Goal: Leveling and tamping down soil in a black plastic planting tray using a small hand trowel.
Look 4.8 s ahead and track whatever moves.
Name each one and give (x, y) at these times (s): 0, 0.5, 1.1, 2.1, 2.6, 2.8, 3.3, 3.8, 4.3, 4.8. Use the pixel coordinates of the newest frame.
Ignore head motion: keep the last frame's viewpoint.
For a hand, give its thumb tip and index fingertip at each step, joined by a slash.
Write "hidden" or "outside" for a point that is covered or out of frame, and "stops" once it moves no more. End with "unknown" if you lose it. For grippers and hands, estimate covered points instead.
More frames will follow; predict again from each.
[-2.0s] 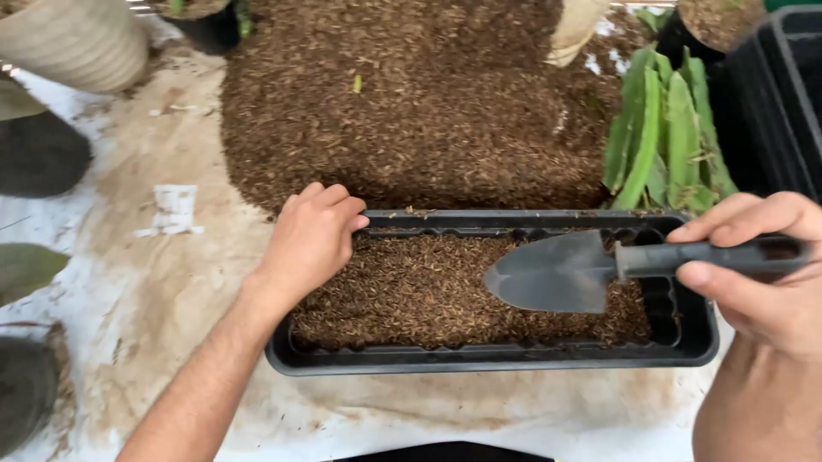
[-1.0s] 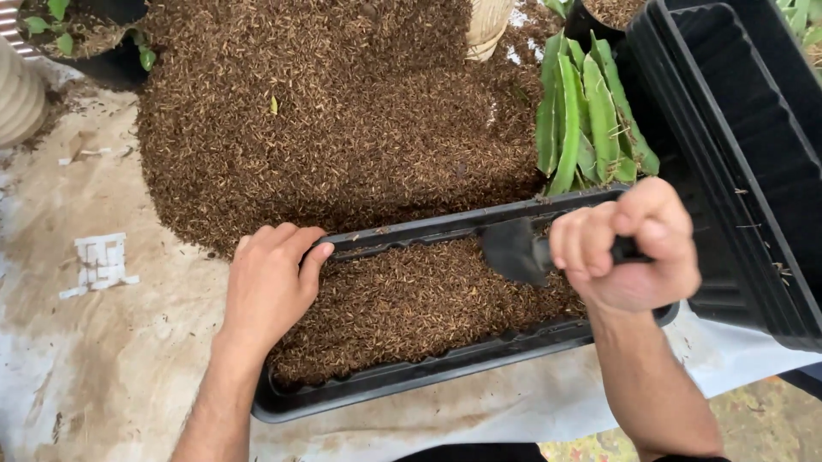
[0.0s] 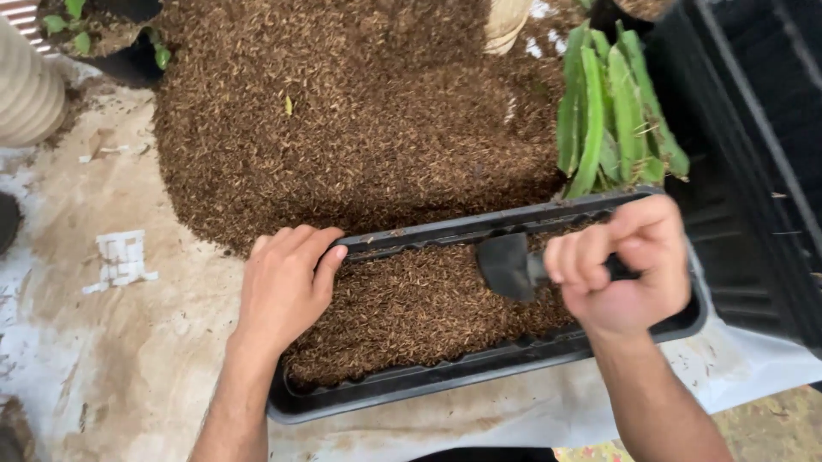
small dark hand trowel: (533, 267) (565, 280) (496, 278) (519, 288) (449, 290) (480, 286) (424, 291) (445, 299) (395, 295) (382, 305)
left hand: (341, 249)/(341, 234) (340, 252)/(342, 235) (342, 252)/(345, 234) (340, 250)/(344, 234) (342, 247)/(346, 233) (341, 251)/(345, 235) (342, 248)/(347, 236) (340, 251)/(342, 237) (333, 245)/(345, 236) (313, 248)/(343, 231)
right hand: (614, 249)/(620, 239) (682, 262)/(683, 275) (554, 260)/(541, 280) (619, 256)/(617, 271) (494, 283)/(485, 299) (546, 271)/(537, 298) (477, 283)/(464, 300) (543, 276)/(521, 295) (442, 279)/(429, 299) (446, 280)/(427, 304)

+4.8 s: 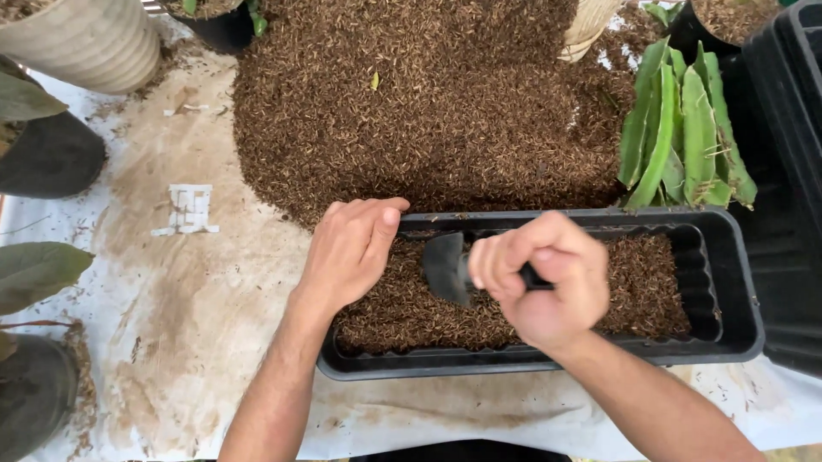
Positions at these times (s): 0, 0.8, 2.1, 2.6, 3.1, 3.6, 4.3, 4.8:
small dark hand trowel: (465, 268) (436, 266) (423, 262) (376, 278) (368, 268) (377, 277) (362, 281) (338, 293)
left hand: (393, 212)/(410, 207) (367, 203)/(406, 198) (309, 198)/(384, 178) (300, 192)/(384, 175) (293, 195)/(376, 174) (284, 197)/(366, 169) (222, 194)/(291, 139) (229, 192)/(296, 136)
right hand: (530, 254)/(512, 271) (498, 244)/(479, 260) (504, 221)/(481, 237) (412, 252)/(400, 280) (421, 230)/(398, 248) (438, 230)/(414, 254) (420, 231)/(397, 254) (374, 253)/(349, 280)

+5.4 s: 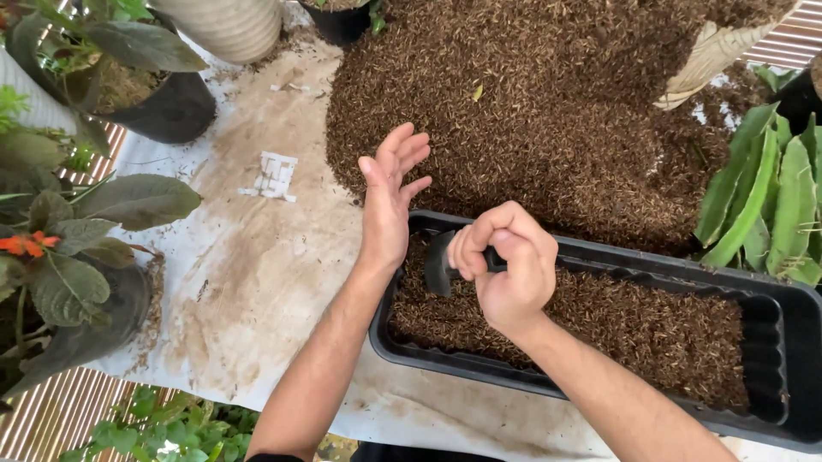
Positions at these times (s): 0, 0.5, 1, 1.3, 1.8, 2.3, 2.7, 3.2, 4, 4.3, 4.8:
small dark hand trowel: (446, 261) (498, 265) (519, 268) (493, 266) (559, 262) (549, 271) (535, 275) (603, 281) (597, 283) (603, 285) (618, 291)
left hand: (356, 162)/(409, 125) (381, 170)/(419, 128) (377, 167)/(422, 134) (378, 165)/(424, 132) (393, 173)/(427, 131) (386, 169)/(428, 134) (399, 172)/(429, 130) (399, 174)/(430, 134) (402, 176)/(430, 134) (405, 175)/(432, 135) (394, 168)/(431, 135)
right hand: (491, 236)/(470, 252) (559, 243)/(539, 253) (618, 241)/(586, 240) (553, 253)/(525, 264) (660, 240)/(644, 244) (646, 251)/(607, 254) (600, 268)/(580, 275) (709, 270)/(687, 273) (667, 278)/(649, 293) (675, 272)/(651, 288) (687, 291)/(662, 302)

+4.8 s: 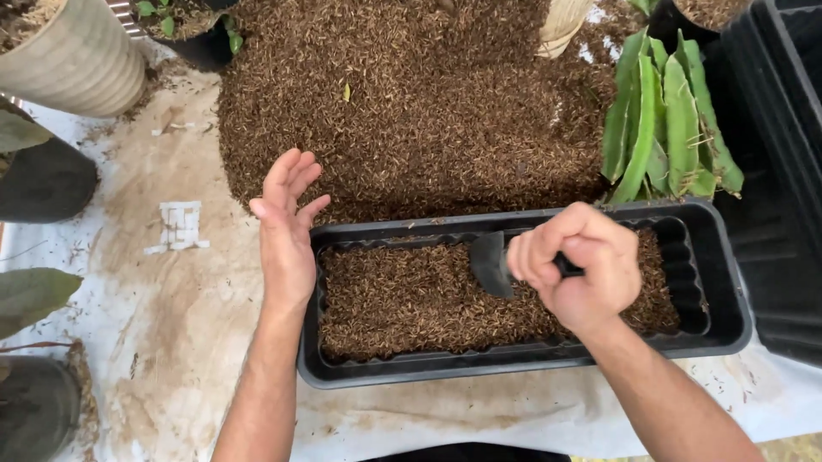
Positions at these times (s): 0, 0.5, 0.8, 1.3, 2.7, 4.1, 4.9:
small dark hand trowel: (503, 264) (559, 256) (530, 263) (560, 263) (605, 257) (570, 315) (547, 319)
right hand: (562, 248)/(544, 264) (642, 238)/(617, 242) (583, 252)/(565, 269) (623, 245)/(607, 259) (683, 245)/(670, 250) (641, 312)/(631, 319) (621, 308)/(601, 318)

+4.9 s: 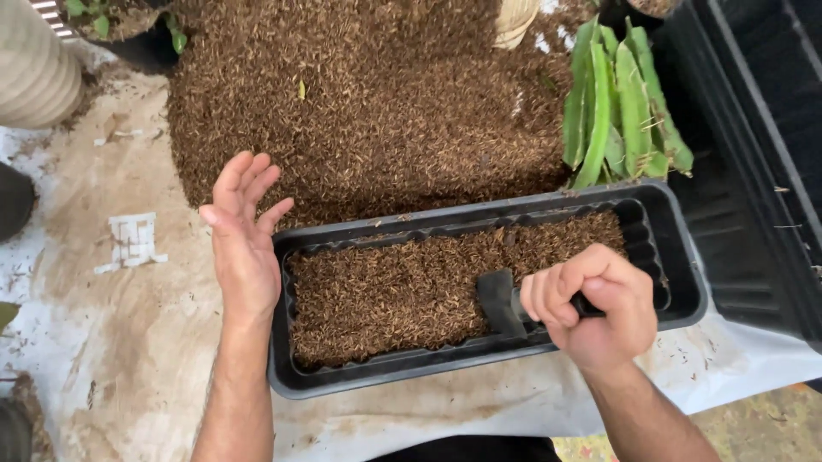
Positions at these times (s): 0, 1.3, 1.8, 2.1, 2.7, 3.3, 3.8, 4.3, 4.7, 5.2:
small dark hand trowel: (515, 304) (460, 317) (512, 321) (473, 317) (439, 322) (433, 335) (432, 322) (379, 329) (362, 372) (356, 345)
right hand: (584, 288)/(566, 299) (518, 304)/(513, 315) (641, 316)/(609, 324) (533, 313)/(523, 322) (504, 320)/(493, 332) (517, 325)/(499, 345) (512, 296)/(496, 320) (438, 309)/(429, 326) (456, 366)/(435, 390) (400, 321)/(394, 330)

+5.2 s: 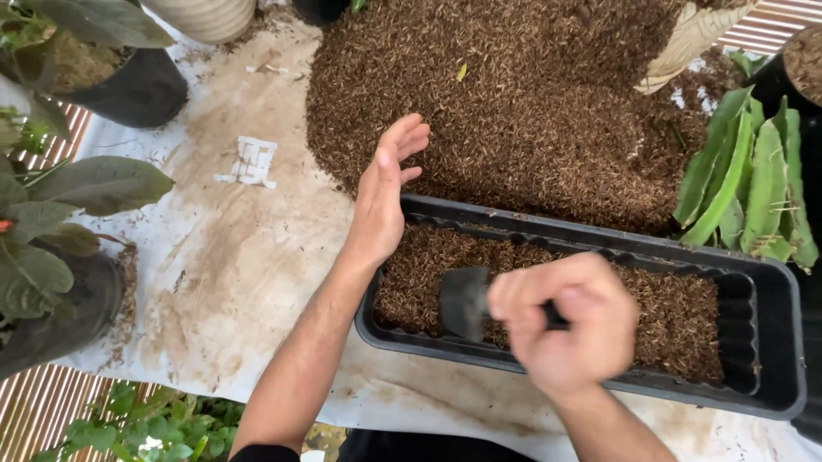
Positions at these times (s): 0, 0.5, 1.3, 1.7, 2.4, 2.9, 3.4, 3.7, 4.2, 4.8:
small dark hand trowel: (483, 305) (442, 298) (435, 306) (420, 309) (438, 298) (484, 316) (458, 305) (507, 318) (510, 321) (501, 314)
right hand: (531, 298)/(530, 302) (500, 296)/(487, 308) (498, 296)/(482, 311) (479, 308)/(465, 322) (507, 295)/(489, 306) (592, 315)/(568, 321) (533, 292)/(509, 306) (605, 329)/(587, 335) (622, 313)/(595, 316) (576, 316)/(552, 327)

